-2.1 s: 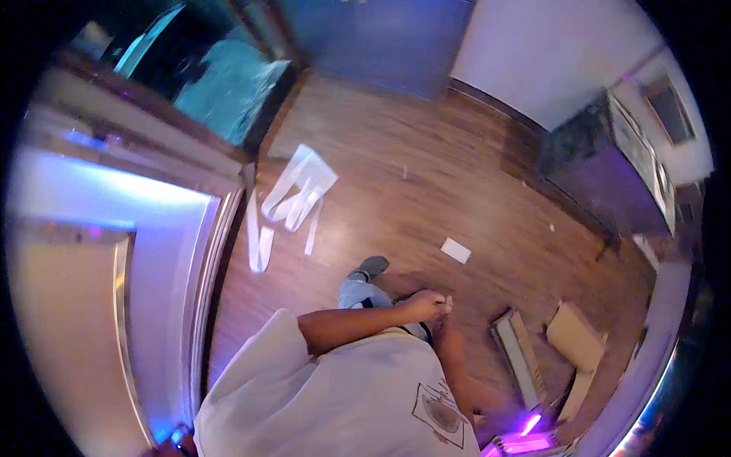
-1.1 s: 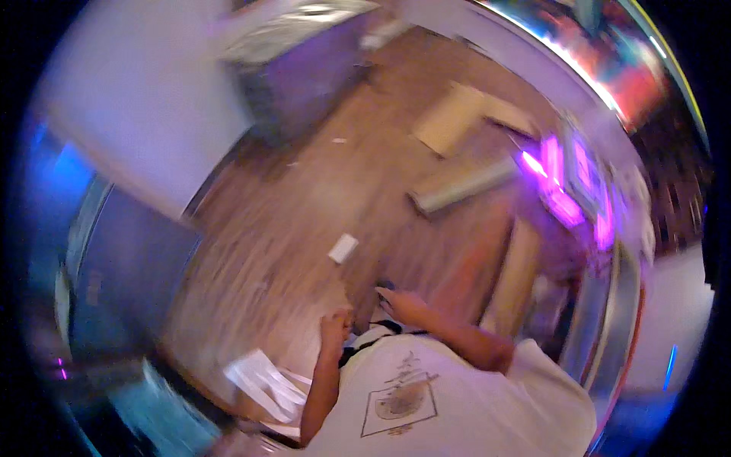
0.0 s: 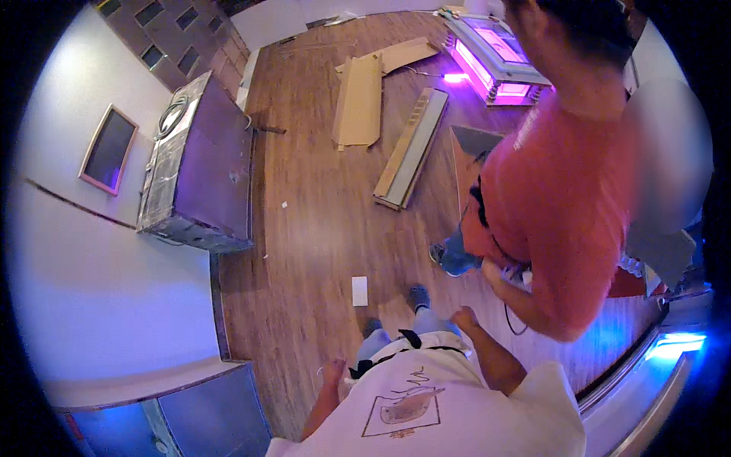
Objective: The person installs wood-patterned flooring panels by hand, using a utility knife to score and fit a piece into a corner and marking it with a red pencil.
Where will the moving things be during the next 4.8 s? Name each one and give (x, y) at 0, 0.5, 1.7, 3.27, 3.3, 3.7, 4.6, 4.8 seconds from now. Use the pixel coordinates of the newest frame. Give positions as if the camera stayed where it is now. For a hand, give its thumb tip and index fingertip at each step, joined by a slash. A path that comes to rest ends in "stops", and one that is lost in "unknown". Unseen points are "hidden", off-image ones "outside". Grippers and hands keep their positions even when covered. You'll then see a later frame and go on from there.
left hand: (344, 361)/(343, 363) (313, 355)/(312, 357) (411, 362)/(408, 364) (637, 319)/(635, 319) (639, 318)/(637, 318) (669, 295)/(666, 294) (657, 269)/(655, 269) (658, 270)/(656, 272)
right hand: (452, 322)/(453, 320) (453, 383)/(454, 382) (480, 414)/(480, 417) (626, 400)/(625, 398) (626, 400)/(625, 398) (630, 370)/(628, 371) (686, 285)/(684, 284) (687, 280)/(685, 280)

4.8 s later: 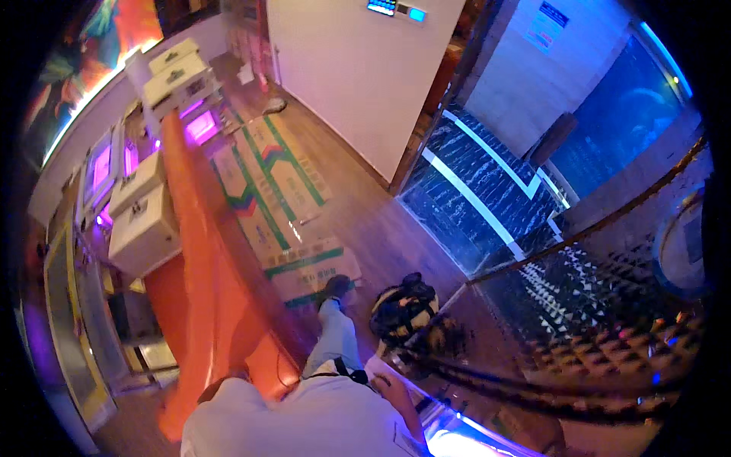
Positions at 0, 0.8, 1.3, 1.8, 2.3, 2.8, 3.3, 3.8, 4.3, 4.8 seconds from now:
left hand: (251, 376)/(252, 379) (339, 249)/(338, 250) (426, 174)/(425, 177) (481, 159)/(477, 162) (474, 120)/(472, 122) (445, 119)/(445, 122) (416, 85)/(418, 87) (398, 65)/(398, 67) (377, 43)/(378, 44) (351, 23)/(351, 24)
right hand: (376, 380)/(378, 372) (477, 205)/(480, 216) (475, 229)/(474, 232) (499, 188)/(501, 191) (504, 162)/(504, 166) (524, 123)/(525, 124) (469, 87)/(468, 90) (451, 78)/(452, 78) (408, 35)/(409, 37) (408, 44)/(408, 44)

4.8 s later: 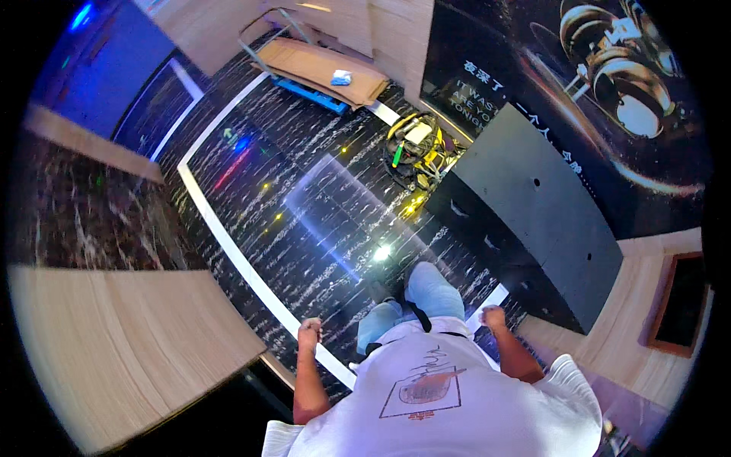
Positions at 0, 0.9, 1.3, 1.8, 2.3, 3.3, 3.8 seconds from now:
green-handled utility knife: (397, 154) (397, 154) (404, 162) (383, 192) (460, 220) (554, 427) (556, 443)
left hand: (318, 321)/(320, 322) (346, 216)/(347, 222) (358, 214)/(360, 219) (346, 237)/(346, 245) (401, 215)/(399, 220) (549, 409)/(545, 406) (553, 426)/(545, 421)
right hand: (482, 309)/(481, 310) (399, 170)/(403, 173) (397, 176)/(403, 176) (378, 210)/(380, 213) (444, 229)/(447, 236) (536, 420)/(543, 421) (542, 438)/(546, 438)

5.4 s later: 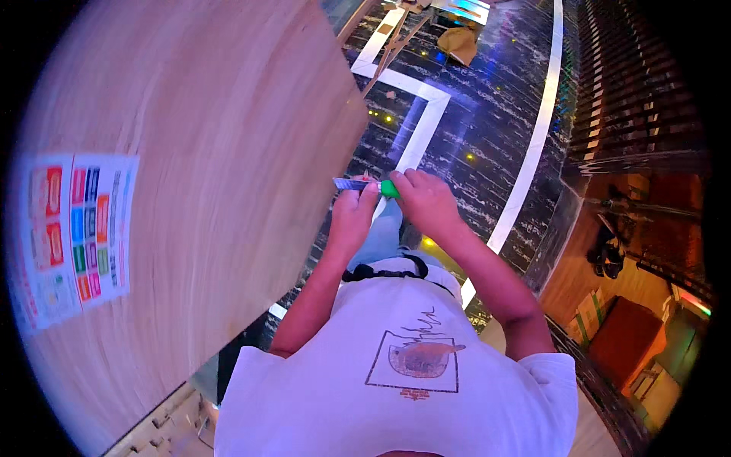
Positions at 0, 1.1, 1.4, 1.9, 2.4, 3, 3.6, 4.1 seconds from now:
green-handled utility knife: (386, 189) (438, 10) outside outside outside outside outside outside
red pencil: (365, 181) (423, 7) (437, 6) outside outside outside outside (441, 3)
left hand: (369, 186)/(374, 191) (430, 5)/(432, 15) outside/(445, 12) outside outside outside outside outside
right hand: (404, 192)/(398, 177) (451, 13)/(443, 3) outside outside outside outside outside outside

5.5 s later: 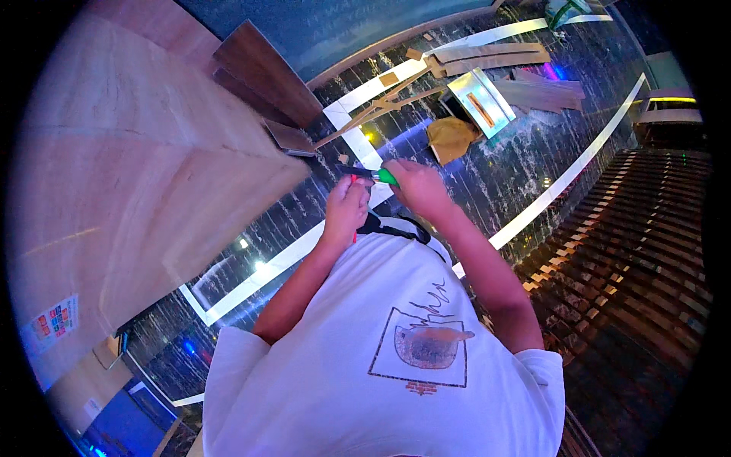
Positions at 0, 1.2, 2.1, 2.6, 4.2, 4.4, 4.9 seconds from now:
green-handled utility knife: (385, 176) (379, 184) (379, 178) (441, 148) (425, 133) (397, 164) (395, 160)
red pencil: (354, 206) (354, 211) (352, 207) (351, 207) (367, 182) (366, 186) (368, 176)
left hand: (360, 180)/(368, 186) (366, 188)/(375, 191) (365, 186)/(372, 195) (360, 185)/(373, 195) (379, 176)/(380, 183) stops
right hand: (396, 183)/(391, 168) (394, 189)/(389, 173) (395, 185)/(387, 169) (444, 160)/(443, 142) (430, 147)/(428, 135) (414, 169)/(405, 149) (412, 160)/(406, 144)

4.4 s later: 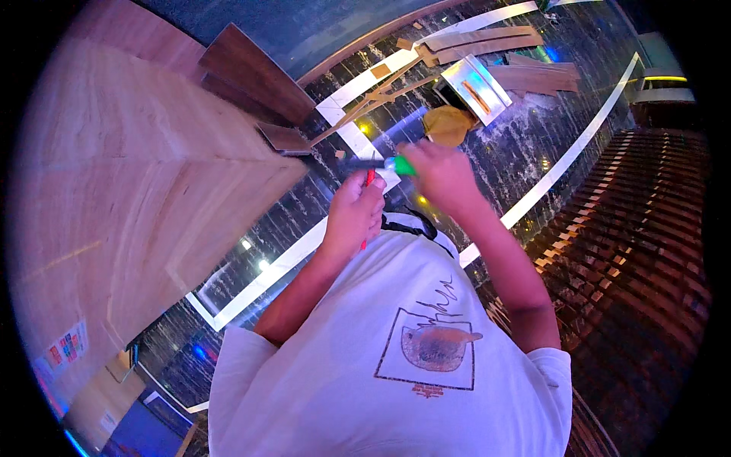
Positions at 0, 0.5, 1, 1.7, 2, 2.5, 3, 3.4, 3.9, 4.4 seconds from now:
green-handled utility knife: (397, 166) (396, 163) (421, 133) (405, 137) (410, 136) (386, 153) (388, 148) (416, 110) (398, 121) (385, 127)
red pencil: (368, 192) (369, 182) (368, 172) (361, 164) (364, 168) (361, 162) (363, 156) (351, 139) (355, 140) (349, 142)
left hand: (382, 182)/(383, 187) (382, 178)/(382, 183) (369, 173)/(382, 181) (368, 167)/(370, 172) (376, 171)/(372, 174) (364, 162)/(373, 166) (367, 156)/(374, 159) (356, 142)/(363, 145) (363, 145)/(364, 148) (359, 145)/(358, 147)
right hand: (415, 170)/(406, 150) (412, 161)/(406, 146) (430, 142)/(428, 128) (415, 150)/(412, 130) (418, 146)/(415, 123) (403, 155)/(396, 139) (403, 150)/(396, 133) (424, 125)/(423, 109) (406, 131)/(401, 110) (401, 133)/(396, 111)

